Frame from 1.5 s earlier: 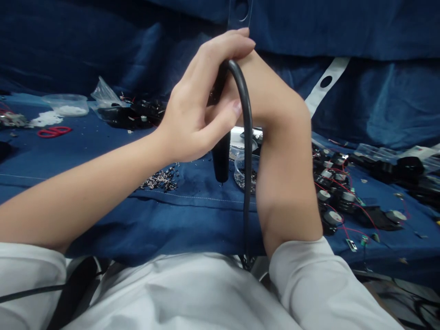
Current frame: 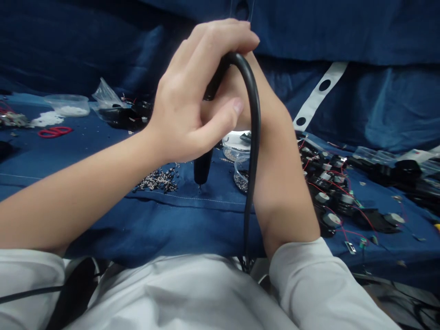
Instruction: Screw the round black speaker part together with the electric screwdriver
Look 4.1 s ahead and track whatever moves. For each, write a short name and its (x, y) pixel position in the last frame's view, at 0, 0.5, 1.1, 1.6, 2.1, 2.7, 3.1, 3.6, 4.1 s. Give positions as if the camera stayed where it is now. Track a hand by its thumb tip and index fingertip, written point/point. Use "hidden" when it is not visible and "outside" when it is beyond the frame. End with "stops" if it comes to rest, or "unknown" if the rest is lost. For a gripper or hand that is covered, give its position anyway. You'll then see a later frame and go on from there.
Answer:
black corded electric screwdriver: (205, 152) (206, 137) (206, 126) (209, 124) (222, 116) (226, 111) (223, 112) (217, 114) (215, 115)
left hand: (257, 111)/(273, 55) (203, 115)/(207, 60) (195, 189)/(197, 187) (199, 185)/(198, 186) (199, 185)/(200, 183) (202, 186)/(200, 189) (201, 186)/(199, 189) (201, 183)/(198, 186) (198, 185)/(195, 187)

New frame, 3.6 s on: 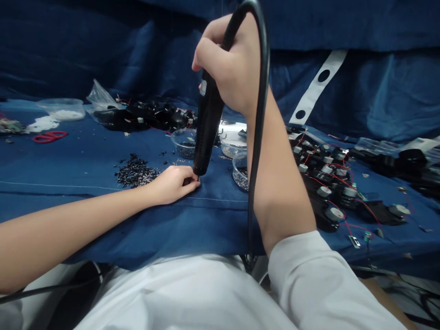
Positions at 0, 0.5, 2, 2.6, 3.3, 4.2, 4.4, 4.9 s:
black corded electric screwdriver: (210, 110) (208, 112) (206, 114) (204, 113) (202, 116) (201, 120) (201, 121) (200, 125)
left hand: (199, 182)/(197, 185) (196, 184)/(194, 187) (196, 188)/(192, 190) (196, 189)/(191, 191) (196, 188)/(191, 190) (196, 188)/(192, 190) (196, 188)/(192, 191) (188, 185)/(191, 189)
right hand: (202, 45)/(192, 74) (200, 49)/(191, 76) (191, 59)/(182, 81) (187, 56)/(179, 79) (187, 63)/(177, 84) (188, 72)/(177, 90) (186, 75)/(174, 91) (181, 92)/(178, 99)

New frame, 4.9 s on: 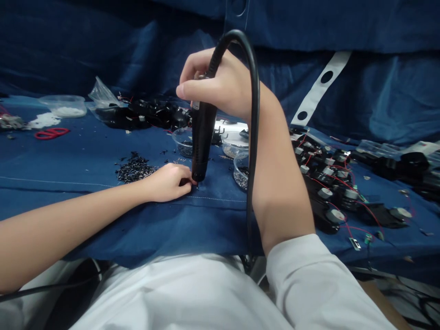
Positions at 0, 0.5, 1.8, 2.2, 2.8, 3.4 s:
black corded electric screwdriver: (203, 124) (203, 124) (210, 114) stops
left hand: (190, 184)/(192, 188) (197, 144)/(205, 132) (231, 133)/(218, 113) (229, 132)/(215, 122) (229, 133)/(218, 120) (231, 133)/(221, 119)

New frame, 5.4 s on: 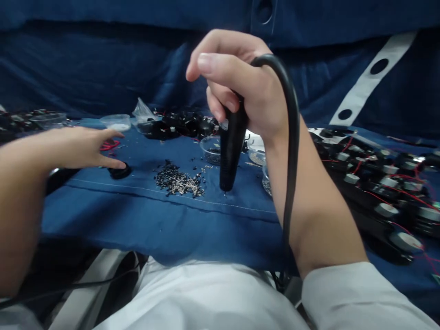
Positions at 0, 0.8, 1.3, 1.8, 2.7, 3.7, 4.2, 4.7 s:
black corded electric screwdriver: (234, 131) (226, 135) (243, 110) (266, 92) (264, 102) (270, 101) stops
round black speaker with red wires: hidden (199, 175) (203, 177) (205, 177) (205, 177) (207, 179) (212, 180) (215, 180)
right hand: (186, 48)/(190, 77) (192, 92)/(194, 94) outside/(241, 34) outside outside/(260, 22) outside/(259, 33) outside/(260, 33) outside/(259, 37)

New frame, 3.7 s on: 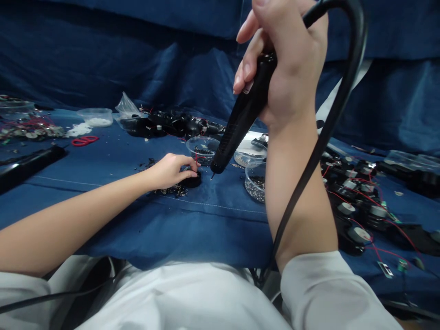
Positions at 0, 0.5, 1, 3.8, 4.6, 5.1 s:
left hand: (197, 173)/(195, 173) (205, 172)/(201, 172) (204, 172)/(199, 173) (189, 171)/(188, 168) (192, 181)/(192, 181) (196, 183)/(194, 183)
right hand: outside/(238, 43) outside/(239, 43) outside/(238, 46) (288, 8)/(246, 39) (283, 18)/(240, 43) (288, 22)/(255, 58)

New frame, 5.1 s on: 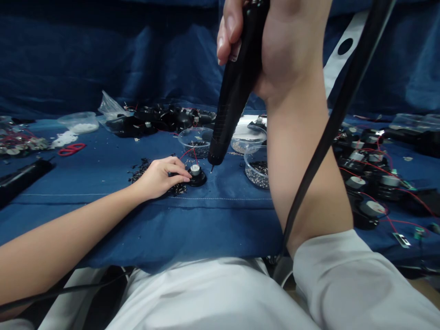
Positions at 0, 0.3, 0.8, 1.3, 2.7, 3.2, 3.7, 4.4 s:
black corded electric screwdriver: (239, 78) (240, 77) (241, 76) (254, 69) (322, 51) (325, 46) (321, 48) (319, 50)
left hand: (193, 178)/(191, 178) (190, 178)/(192, 180) (183, 174)/(188, 172) (182, 141)/(185, 146) (181, 171)/(185, 169) (186, 158)/(184, 155) (179, 162)/(180, 155) (175, 176)/(181, 179)
right hand: outside/(236, 6) outside/(237, 5) outside outside outside unknown

